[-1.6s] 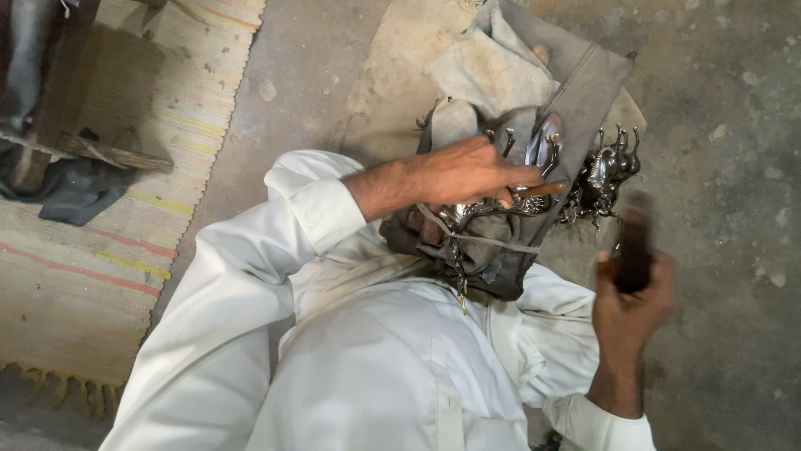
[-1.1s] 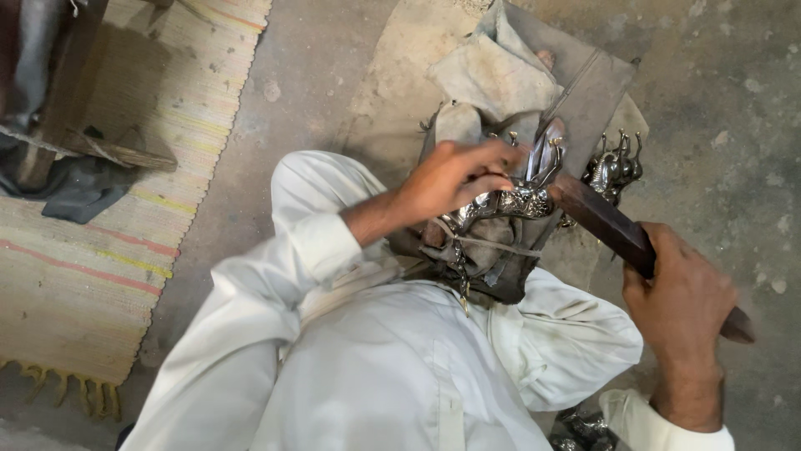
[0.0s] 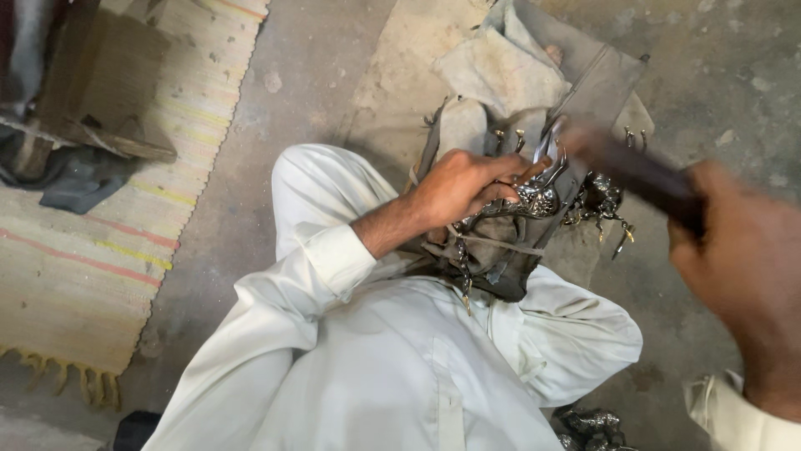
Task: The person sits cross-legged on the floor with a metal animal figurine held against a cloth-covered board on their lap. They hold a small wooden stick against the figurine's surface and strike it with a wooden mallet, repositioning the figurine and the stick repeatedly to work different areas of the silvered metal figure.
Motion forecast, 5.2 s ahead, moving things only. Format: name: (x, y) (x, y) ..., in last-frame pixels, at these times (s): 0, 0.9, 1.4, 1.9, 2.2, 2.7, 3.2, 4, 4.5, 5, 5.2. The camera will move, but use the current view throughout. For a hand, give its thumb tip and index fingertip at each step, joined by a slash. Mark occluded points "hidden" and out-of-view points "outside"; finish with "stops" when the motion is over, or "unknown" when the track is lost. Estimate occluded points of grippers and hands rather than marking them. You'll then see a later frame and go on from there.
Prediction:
dark wooden mallet bar: (657, 185) (630, 250) (535, 295) (535, 286) (539, 283) (652, 241) (674, 216) (665, 182) (663, 128) (730, 160) (674, 191)
small wooden-handled chisel: (528, 173) (507, 159) (426, 153) (442, 147) (503, 142) (538, 159) (560, 181) (541, 160) (523, 150) (534, 159) (544, 179)
left hand: (505, 196)/(523, 169) (504, 186)/(515, 154) (434, 188)/(438, 162) (448, 182)/(453, 154) (497, 181)/(503, 150) (523, 189)/(529, 157) (527, 199)/(547, 176) (522, 184)/(531, 158) (514, 181)/(510, 155) (519, 190)/(527, 160) (520, 204)/(537, 177)
right hand: (677, 221)/(684, 196) (615, 277)/(638, 265) (516, 274)/(519, 276) (518, 269)/(522, 269) (520, 269)/(522, 262) (610, 246)/(635, 230) (643, 243)/(677, 228) (651, 204)/(681, 181) (660, 161)/(685, 119) (679, 195)/(723, 193) (668, 225)/(694, 205)

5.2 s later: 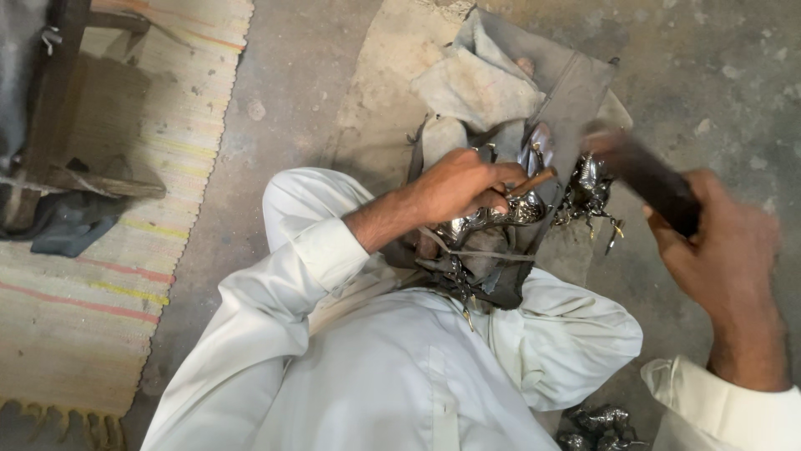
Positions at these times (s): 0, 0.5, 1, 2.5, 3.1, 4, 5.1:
dark wooden mallet bar: (657, 185) (652, 228) (671, 218) (653, 223) (638, 137) (615, 76) (650, 138)
small wooden-handled chisel: (531, 184) (537, 195) (529, 175) (526, 195) (502, 165) (478, 157) (496, 165)
left hand: (510, 209)/(524, 182) (509, 209)/(531, 188) (509, 201)/(515, 176) (491, 202)/(517, 189) (495, 193)/(495, 167) (482, 188)/(480, 166) (493, 192)/(498, 170)
right hand: (655, 219)/(678, 197) (652, 243)/(669, 218) (644, 239)/(681, 232) (666, 250)/(672, 215) (647, 177)/(661, 141) (626, 120)/(639, 79) (651, 172)/(674, 147)

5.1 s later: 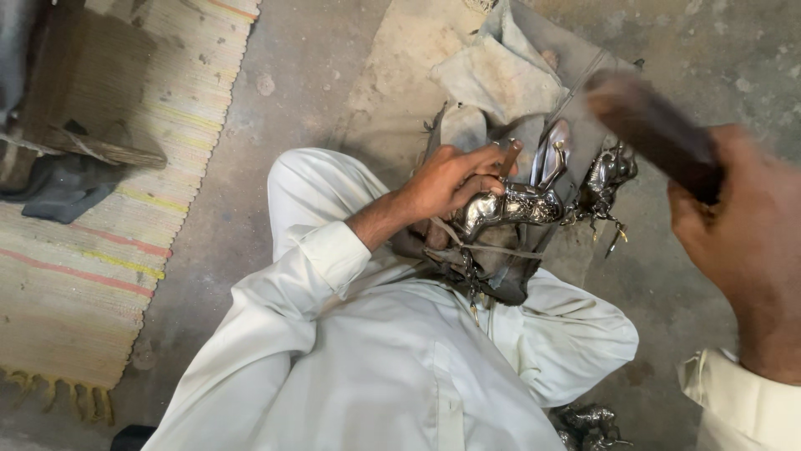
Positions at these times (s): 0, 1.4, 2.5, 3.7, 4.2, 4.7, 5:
dark wooden mallet bar: (670, 144) (628, 183) (485, 320) stops
small wooden-handled chisel: (508, 160) (432, 143) (432, 146) (437, 197) (429, 238) stops
silver deer figurine: (508, 207) (508, 207) (470, 198) (489, 184) (475, 188) stops
left hand: (502, 187)/(510, 165) (445, 160)/(446, 147) (454, 156)/(446, 148) (440, 240)/(427, 175) (427, 240)/(422, 175) (423, 239)/(422, 222) (418, 238)/(429, 227)
right hand: (666, 178)/(692, 155) (608, 218)/(624, 198) (499, 284)/(505, 274) (533, 261)/(514, 243) (526, 263)/(507, 248) (501, 274)/(508, 244) (498, 277)/(507, 241)

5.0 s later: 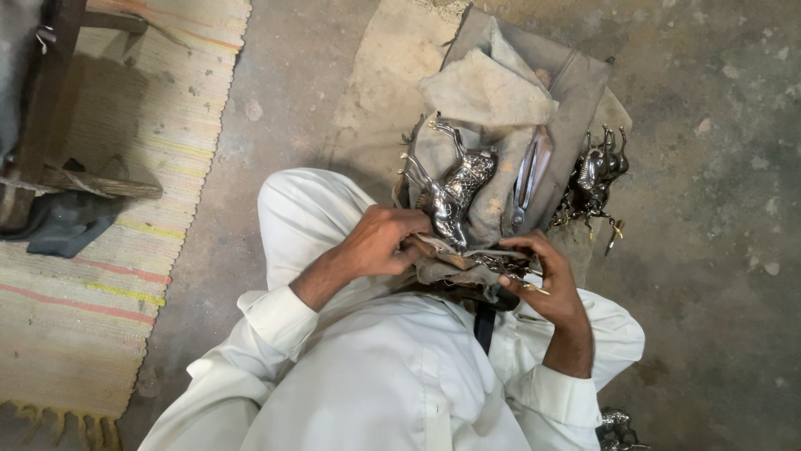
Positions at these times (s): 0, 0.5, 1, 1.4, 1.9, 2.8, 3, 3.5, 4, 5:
small wooden-handled chisel: (422, 247) (434, 275) (437, 275) (463, 255) (435, 198) (439, 212) (445, 214) (435, 211) (413, 203) (393, 175)
silver deer figurine: (457, 195) (452, 195) (450, 201) (455, 189) (453, 205) (469, 206) (476, 202) (469, 210) stops
grey holding strap: (463, 253) (471, 256) (470, 258) (486, 248) (474, 214) (485, 215) (487, 214) (485, 221) (472, 215) (464, 204)
left hand: (412, 248)/(422, 236) (427, 281)/(430, 270) (434, 287)/(441, 266) (463, 260)/(470, 245) (456, 199)/(441, 173) (465, 211)/(445, 187) (472, 215)/(453, 190) (462, 217)/(438, 193) (428, 214)/(420, 156) (414, 192)/(418, 172)
right hand: (496, 282)/(503, 245) (483, 288)/(489, 253) (486, 274)/(487, 254) (489, 267)/(493, 250) (487, 275)/(485, 259) (519, 283)/(519, 258) (525, 265)/(525, 253) (505, 270)/(510, 255) (509, 258)/(504, 245) (514, 257)/(507, 249)

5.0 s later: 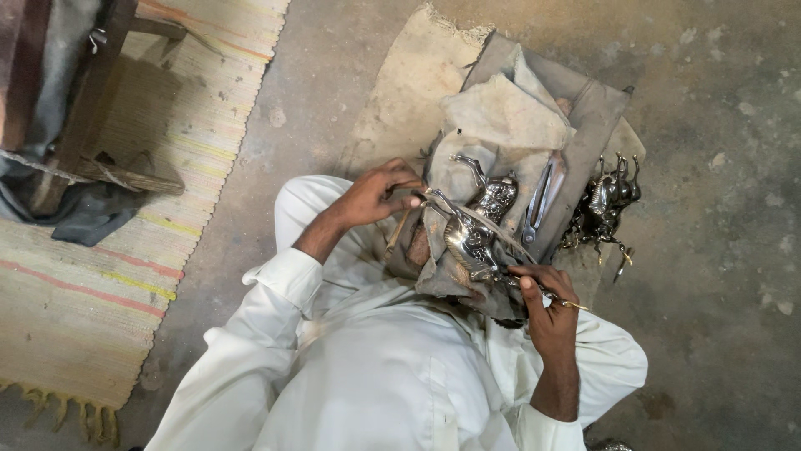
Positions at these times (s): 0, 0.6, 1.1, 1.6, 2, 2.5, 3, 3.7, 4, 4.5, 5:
dark wooden mallet bar: hidden hidden hidden hidden (608, 259) (642, 202) (634, 215) (639, 290) (659, 267) (604, 198) (606, 190)
small wooden-handled chisel: (407, 188) (408, 177) (394, 149) (447, 169) (462, 196) (460, 196) (503, 208) (521, 245) (502, 212) (454, 208) (451, 205)
grey holding strap: (477, 218) (477, 216) (494, 243) stops
left hand: (426, 206)/(432, 186) (433, 179)/(422, 177) (393, 167)/(405, 154) (451, 205)/(456, 180) (472, 221)/(468, 202) (476, 222)/(461, 205) (488, 225)/(498, 202) (494, 245)/(513, 237) (490, 231)/(509, 202) (474, 225)/(460, 207) (471, 220)/(451, 214)
right hand: (521, 277)/(515, 268) (521, 279)/(513, 272) (619, 292)/(590, 269) (515, 247)/(507, 252) (620, 262)/(598, 244) (616, 239)/(651, 207) (638, 236)/(641, 197) (646, 295)/(657, 286) (636, 283)/(669, 284) (601, 220)/(590, 175) (591, 188)/(584, 160)

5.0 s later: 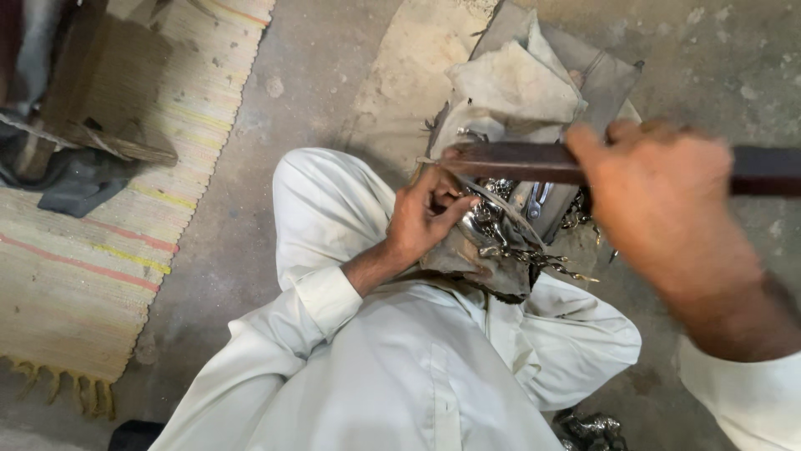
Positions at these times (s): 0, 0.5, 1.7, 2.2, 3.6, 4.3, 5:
dark wooden mallet bar: (613, 167) (618, 218) (628, 224) (634, 230) (607, 222) (635, 173) (679, 249)
small wooden-handled chisel: (453, 182) (523, 204) (491, 184) (522, 205) (474, 181) (507, 191) (533, 216)
left hand: (473, 197)/(453, 191) (501, 224)/(514, 203) (485, 213)/(483, 188) (497, 225)/(511, 204) (479, 211)/(474, 193) (494, 219)/(501, 196) (506, 235)/(524, 214)
right hand: (598, 164)/(593, 135) (605, 242)/(627, 221) (612, 233)/(642, 223) (630, 244)/(640, 218) (593, 252)/(619, 232) (638, 211)/(646, 178) (635, 249)/(663, 245)

